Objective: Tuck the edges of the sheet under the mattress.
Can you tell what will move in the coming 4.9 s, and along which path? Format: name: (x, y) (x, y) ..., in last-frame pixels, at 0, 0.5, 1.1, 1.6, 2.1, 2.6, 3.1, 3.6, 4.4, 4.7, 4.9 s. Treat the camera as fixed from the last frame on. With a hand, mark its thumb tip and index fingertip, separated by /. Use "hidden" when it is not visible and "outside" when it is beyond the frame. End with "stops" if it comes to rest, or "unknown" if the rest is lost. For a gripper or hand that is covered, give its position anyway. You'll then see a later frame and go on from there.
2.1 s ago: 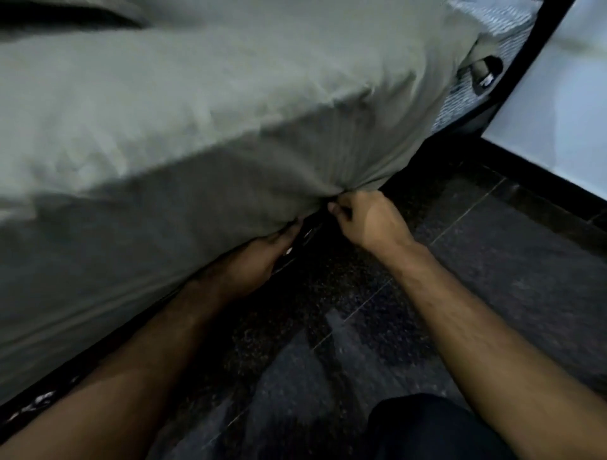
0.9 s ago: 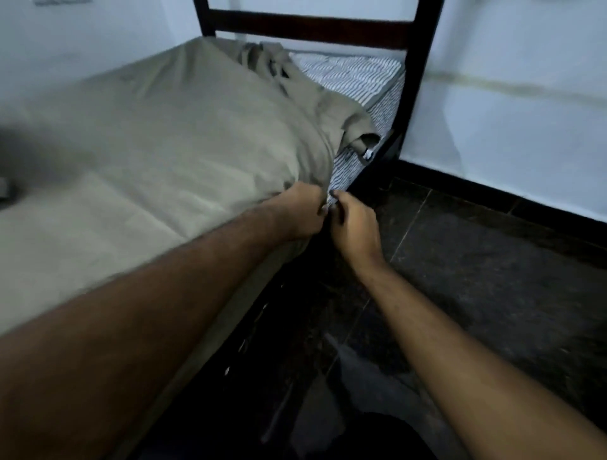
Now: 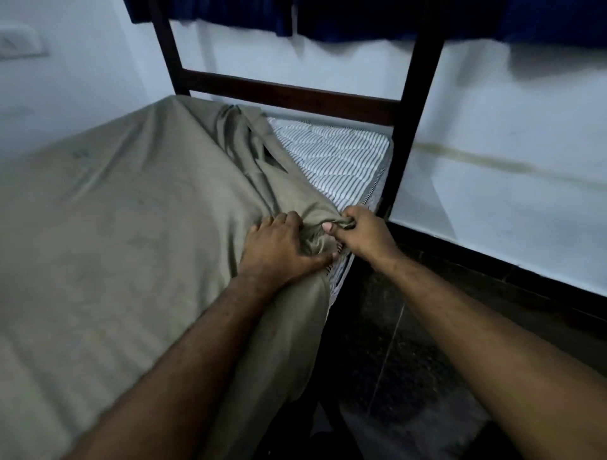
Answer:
olive green bed sheet: (138, 251) (204, 205) (283, 172) (238, 216) (251, 213) (241, 222) (234, 205) (240, 197) (285, 172) (302, 167) (307, 169)
left hand: (335, 252)/(298, 231) (457, 132)/(452, 142) (479, 166)/(481, 173) (402, 268)/(398, 244) (408, 232)/(397, 231) (366, 205)/(365, 182) (378, 189)/(377, 184) (378, 175)/(379, 169) (384, 178)/(380, 144) (385, 176)/(381, 141) (396, 169)/(386, 138)
right hand: (322, 225)/(341, 230) (474, 133)/(471, 136) (465, 188)/(458, 187) (449, 215)/(448, 208) (407, 221)/(413, 217) (370, 232)/(370, 221) (397, 171)/(399, 166) (375, 149)/(388, 144) (400, 161)/(396, 143) (391, 189)/(392, 167) (381, 194)/(386, 174)

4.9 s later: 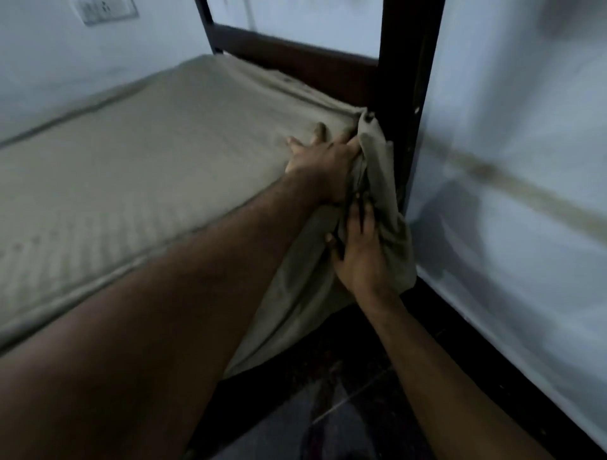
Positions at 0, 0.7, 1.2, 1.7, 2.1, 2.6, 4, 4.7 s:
olive green bed sheet: (152, 171) (130, 232) (106, 248) (82, 261) (27, 280) (60, 273) (173, 239) (189, 220)
left hand: (360, 195)/(367, 133) (222, 345)/(222, 324) (217, 376)/(188, 336) (115, 413)/(117, 376) (69, 431)/(96, 395) (56, 425)/(74, 398) (232, 342)/(227, 308) (278, 294)/(279, 287)
right hand: (330, 230)/(357, 197) (324, 256)/(325, 235) (228, 363)/(212, 338) (218, 332)/(238, 322) (104, 439)/(86, 401) (88, 412)/(116, 394) (268, 295)/(278, 288) (312, 278)/(314, 264)

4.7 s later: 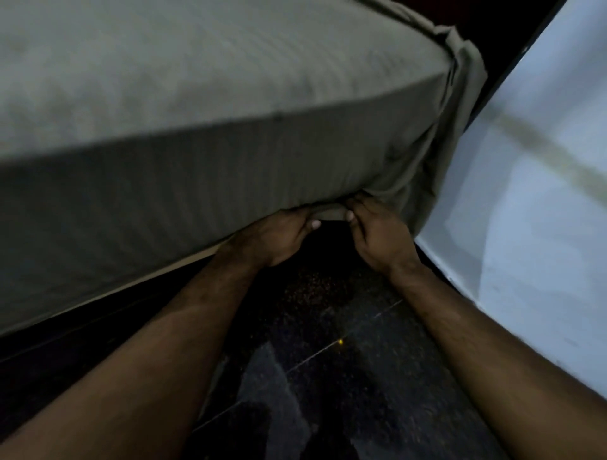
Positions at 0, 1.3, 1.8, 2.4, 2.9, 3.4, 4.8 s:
olive green bed sheet: (218, 114) (275, 99) (265, 102) (197, 55) (234, 15) (235, 11) (263, 17)
left hand: (314, 221)/(306, 217) (348, 187)/(345, 185) (374, 194)/(369, 183) (426, 158)/(442, 145) (423, 110)/(452, 47) (436, 96)/(451, 59) (437, 78)/(435, 79)
right hand: (350, 212)/(347, 200) (380, 188)/(380, 190) (365, 194)/(366, 192) (427, 148)/(422, 157) (404, 130)/(433, 99) (383, 144)/(431, 106) (380, 178)/(415, 142)

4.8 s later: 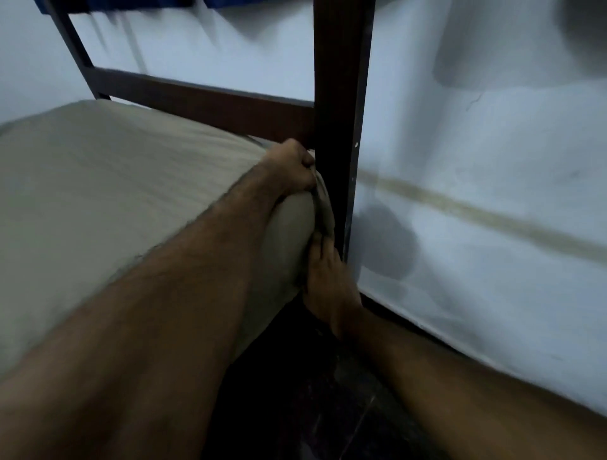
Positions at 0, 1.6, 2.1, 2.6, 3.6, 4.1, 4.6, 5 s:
olive green bed sheet: (119, 199) (100, 212) (100, 204) (92, 206) (99, 254) stops
left hand: (305, 179)/(302, 183) (275, 145)/(276, 150) (263, 139)/(267, 143) (281, 147)/(286, 150) (315, 222)/(309, 172) (314, 220)/(310, 173) (310, 221)/(303, 170) (313, 216)/(310, 171)
right hand: (301, 276)/(318, 230) (298, 249)/(318, 214) unknown

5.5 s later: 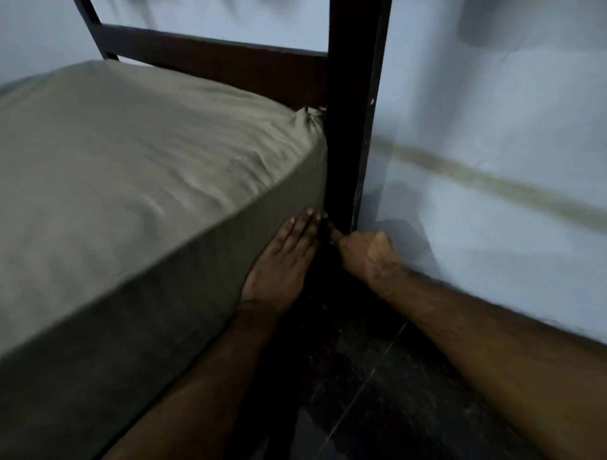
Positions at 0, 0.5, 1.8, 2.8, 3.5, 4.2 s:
olive green bed sheet: (133, 209) (146, 218) (6, 199) outside hidden outside
left hand: (306, 257)/(317, 222) (304, 263)/(312, 230) (231, 139)/(206, 126) unknown
right hand: (340, 244)/(326, 224) (333, 242)/(334, 242) (254, 114)/(281, 120) outside unknown

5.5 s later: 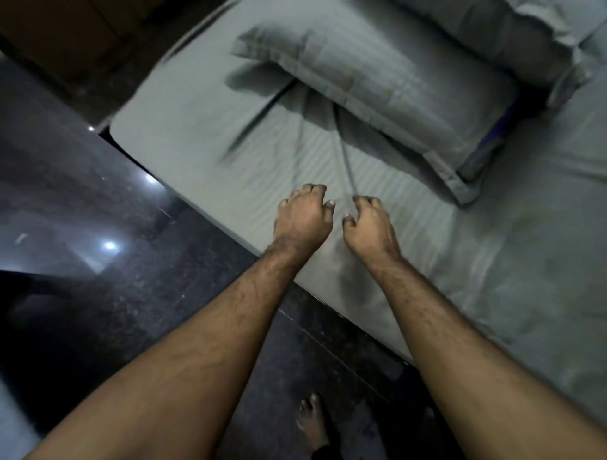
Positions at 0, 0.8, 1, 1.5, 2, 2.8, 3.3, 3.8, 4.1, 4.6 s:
olive green bed sheet: (408, 209) (275, 134) (258, 130) (230, 97) (239, 101) (200, 63) (203, 47) (257, 3) outside outside
left hand: (329, 200)/(320, 189) (209, 129)/(210, 128) (193, 116)/(179, 94) (173, 67)/(181, 58) (197, 54)/(219, 43) (208, 26)/(212, 28) outside/(241, 0) outside outside outside
right hand: (347, 213)/(356, 194) (226, 127)/(240, 113) (207, 112)/(223, 100) (184, 75)/(202, 66) (212, 58)/(230, 69) (190, 47)/(186, 44) (202, 7)/(222, 15) outside outside outside

